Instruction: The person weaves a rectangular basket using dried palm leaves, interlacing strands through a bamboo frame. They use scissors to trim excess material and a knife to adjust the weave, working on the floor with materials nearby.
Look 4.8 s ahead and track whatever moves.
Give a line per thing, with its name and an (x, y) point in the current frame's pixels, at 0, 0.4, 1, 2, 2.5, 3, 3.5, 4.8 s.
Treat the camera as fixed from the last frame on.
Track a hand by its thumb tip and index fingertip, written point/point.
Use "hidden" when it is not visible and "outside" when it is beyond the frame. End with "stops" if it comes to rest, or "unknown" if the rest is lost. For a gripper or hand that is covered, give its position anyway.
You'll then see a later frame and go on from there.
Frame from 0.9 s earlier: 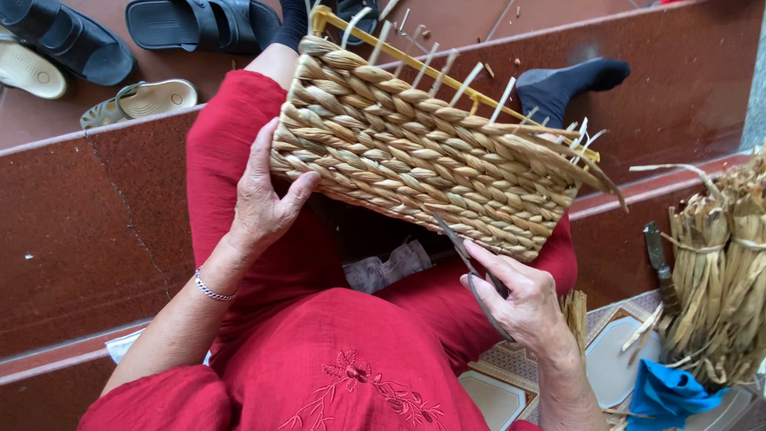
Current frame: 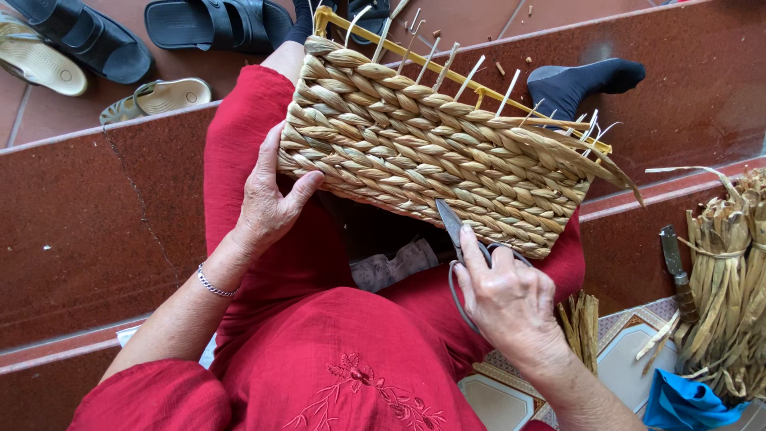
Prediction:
woven rectangular basket: (438, 150) (439, 148) (438, 146) (442, 145) (435, 147) (413, 145) (385, 162) (403, 152)
metal scissors: (467, 255) (466, 254) (443, 254) (423, 241) (578, 252) (509, 273) (517, 312) hidden
left hand: (319, 174)/(286, 117) (318, 173)/(286, 117) (323, 173)/(285, 116) (325, 171)/(289, 116) (312, 144)/(285, 95) (291, 99)/(278, 51) (397, 148)/(417, 133) (451, 120)/(461, 100)
right hand: (460, 266)/(466, 227) (459, 266)/(468, 227) (439, 272)/(441, 230) (417, 256)/(431, 214) (543, 249)/(571, 229) (494, 264)/(521, 251) (503, 308)/(532, 304) (549, 226)/(553, 213)

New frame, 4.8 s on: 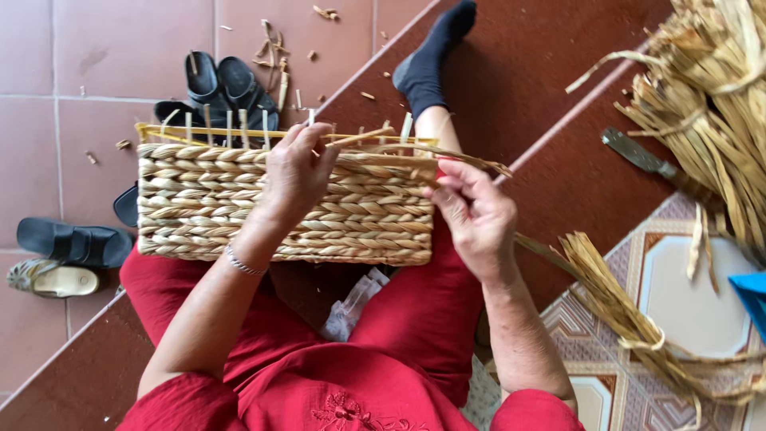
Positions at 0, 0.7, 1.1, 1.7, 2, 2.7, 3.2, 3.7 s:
woven rectangular basket: (285, 198) (294, 194) (293, 198) stops
long dried palm leaf strand: (536, 248) (486, 224) (490, 186) (503, 213) (516, 163) (514, 182) (522, 189) (511, 137)
left hand: (331, 148)/(326, 130) (346, 146)/(341, 138) (346, 158)/(340, 153) (363, 166)/(364, 162) (365, 166)/(378, 158) (366, 170)/(364, 162) (390, 169)/(388, 168) (391, 190)/(395, 173)
right hand: (442, 189)/(439, 175) (386, 242)/(377, 224) (385, 155)/(388, 144) (403, 214)/(405, 201) (410, 160)/(412, 156) (408, 168)/(434, 160) (417, 200)/(430, 181) (422, 148)/(414, 142)

